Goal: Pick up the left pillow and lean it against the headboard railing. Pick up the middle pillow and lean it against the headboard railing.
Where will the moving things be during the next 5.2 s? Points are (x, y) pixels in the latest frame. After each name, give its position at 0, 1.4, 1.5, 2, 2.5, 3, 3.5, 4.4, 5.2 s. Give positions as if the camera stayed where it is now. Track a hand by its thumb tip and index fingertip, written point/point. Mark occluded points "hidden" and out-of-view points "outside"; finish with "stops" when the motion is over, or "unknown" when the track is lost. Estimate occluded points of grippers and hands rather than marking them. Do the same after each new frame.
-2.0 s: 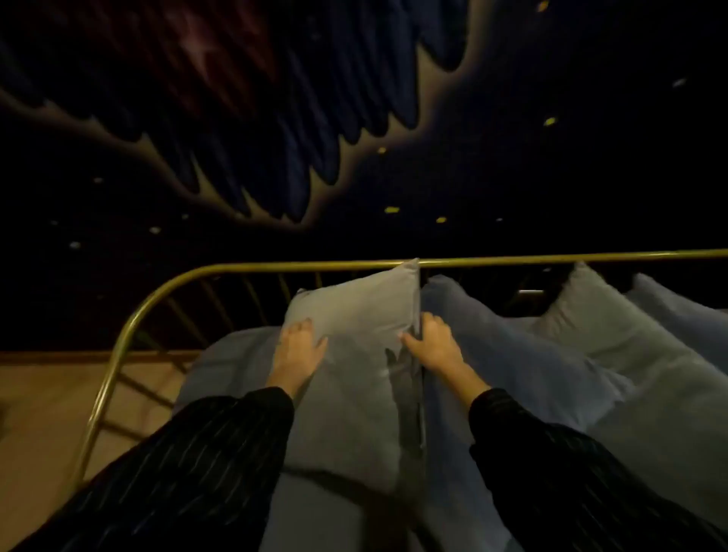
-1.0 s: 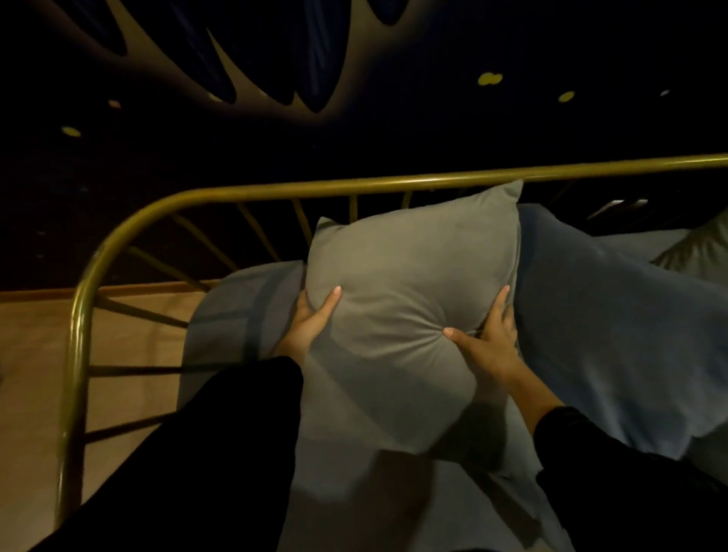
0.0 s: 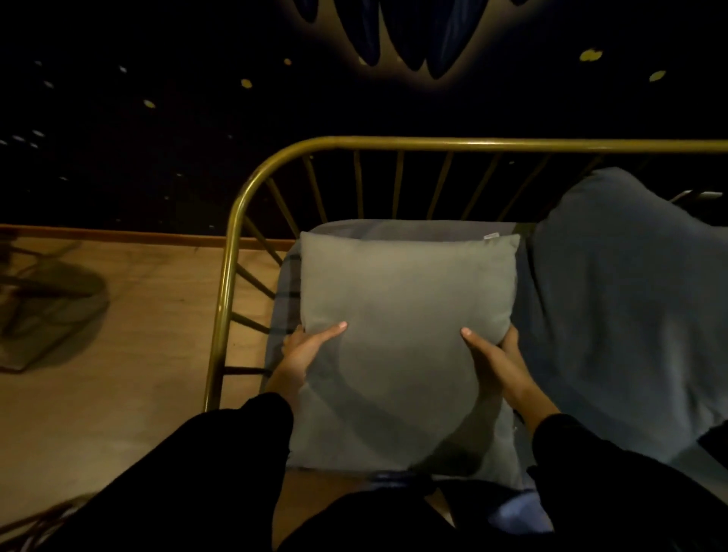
light gray-green pillow: (404, 353) (417, 370) stops
blue-gray pillow: (631, 313) (631, 313) (641, 316) (629, 311) (725, 255) (523, 80) (426, 176) (403, 175) (403, 175)
left hand: (343, 323)/(323, 325) (548, 283)/(516, 263) (569, 266)/(532, 253) (613, 236)/(590, 236) (640, 202)/(612, 172) (420, 71)/(388, 21) (371, 159)/(313, 161) outside/(705, 254) outside
right hand: (462, 330)/(492, 311) (684, 343)/outside (689, 340)/outside (701, 336)/outside outside (613, 157)/(690, 107) (491, 186)/(533, 156) outside outside

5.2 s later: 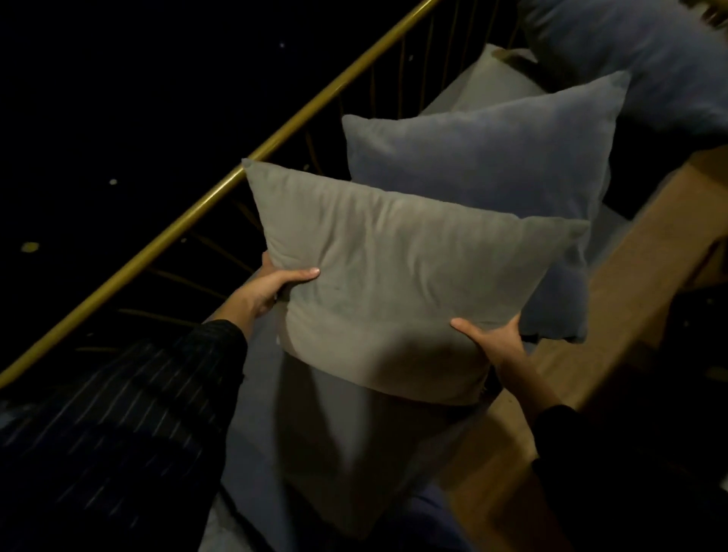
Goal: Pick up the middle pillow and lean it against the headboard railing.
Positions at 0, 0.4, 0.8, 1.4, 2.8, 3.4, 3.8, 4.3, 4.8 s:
light gray-green pillow: (392, 290) (359, 297) (313, 392) (361, 375) (374, 360) stops
blue-gray pillow: (500, 182) (500, 182) (500, 182) (500, 182) (490, 187) (457, 53) (193, 32) (176, 214) (226, 227)
left hand: (324, 266)/(283, 244) (268, 303)/(207, 282) (212, 421)/(189, 424) (323, 418)/(278, 420) (424, 187)/(382, 175) (349, 109)/(261, 91) (102, 147)/outside (124, 290)/(26, 303) (175, 269)/(120, 302)
right hand: (452, 321)/(505, 292) (420, 267)/(472, 243) (331, 316)/(367, 285) (387, 325)/(426, 292) (525, 185)/(571, 168) (526, 54)/outside (300, 23)/outside (253, 183)/(264, 105) (288, 197)/(311, 151)

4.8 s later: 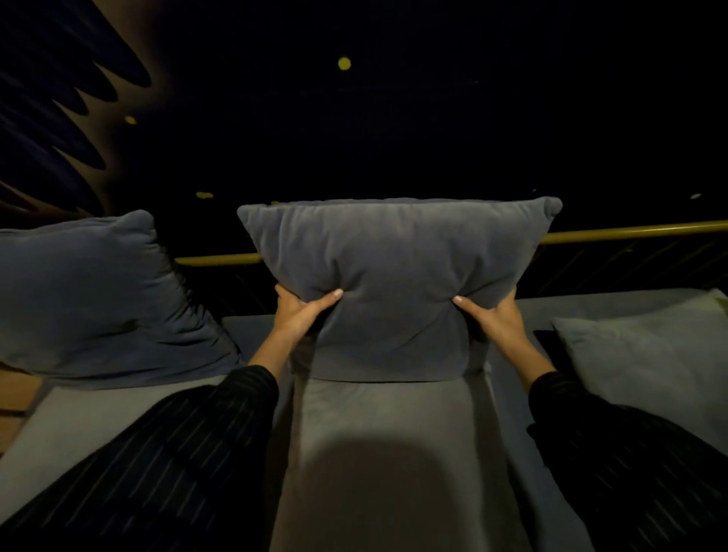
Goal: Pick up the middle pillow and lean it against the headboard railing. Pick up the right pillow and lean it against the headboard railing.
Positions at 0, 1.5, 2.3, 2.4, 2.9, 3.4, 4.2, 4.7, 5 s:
blue-gray pillow: (396, 285) (377, 255) stops
left hand: (343, 288)/(289, 274) (435, 476)/(416, 437) outside outside outside (679, 392)/(689, 373) outside outside outside
right hand: (454, 297)/(495, 274) (493, 499)/(507, 489) outside outside outside outside outside outside outside

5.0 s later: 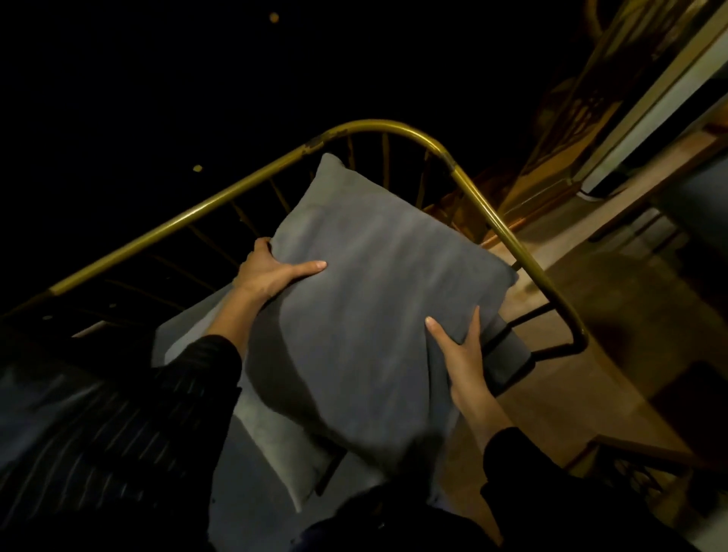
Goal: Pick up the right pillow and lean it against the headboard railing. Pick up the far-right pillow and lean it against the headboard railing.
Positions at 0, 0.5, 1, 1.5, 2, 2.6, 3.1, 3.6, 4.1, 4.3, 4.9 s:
light gray-green pillow: (279, 438) (279, 438) (279, 438) (279, 438) (316, 350) (347, 377) (366, 389) (353, 376) stops
blue-gray pillow: (375, 313) (223, 343) (110, 487) (69, 521) (69, 521) (69, 521) (69, 521) (69, 521) (140, 461) (146, 460) (121, 319)
left hand: (327, 259)/(275, 240) (3, 455)/outside outside (194, 448)/(172, 425) (257, 371)/(222, 380) (281, 389)/(236, 384) (293, 420)/(244, 414) (164, 446)/(151, 421) outside outside outside
right hand: (424, 316)/(472, 300) (200, 375)/(256, 282) outside/(72, 452) (255, 401)/(241, 385) (327, 303)/(357, 272) (385, 348)/(408, 326) (403, 376)/(423, 347) (275, 387)/(279, 353) (79, 477)/(135, 419) (69, 479)/(134, 411) (136, 332)/(180, 284)

